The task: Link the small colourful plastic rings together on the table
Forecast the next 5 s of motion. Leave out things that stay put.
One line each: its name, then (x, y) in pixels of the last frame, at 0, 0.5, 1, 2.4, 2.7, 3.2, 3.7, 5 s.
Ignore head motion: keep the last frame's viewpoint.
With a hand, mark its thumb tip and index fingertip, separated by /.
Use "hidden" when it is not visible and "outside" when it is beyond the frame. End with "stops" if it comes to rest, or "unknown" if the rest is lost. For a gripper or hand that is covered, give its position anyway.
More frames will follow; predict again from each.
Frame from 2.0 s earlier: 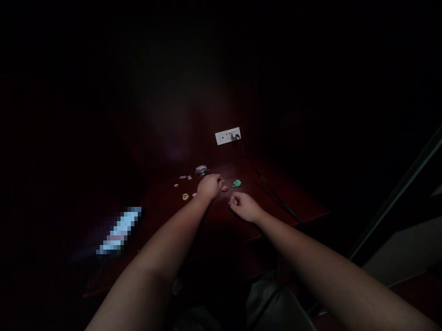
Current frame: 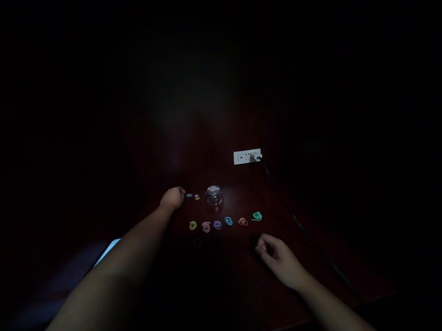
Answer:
small pink ring: (184, 194) (208, 235) (234, 261) (232, 259) (232, 260) (228, 266) stops
left hand: (184, 194)/(186, 195) (208, 235)/(208, 231) (234, 265)/(233, 260) (231, 261)/(232, 265) (233, 266)/(233, 268) (225, 272)/(223, 282) (227, 270)/(224, 283) (227, 268)/(230, 276)
right hand: (257, 249)/(262, 254) (258, 253)/(262, 256) (236, 267)/(234, 259) (235, 257)/(238, 258) (237, 258)/(236, 256) (232, 262)/(231, 268) (232, 264)/(231, 270) (231, 268)/(237, 276)

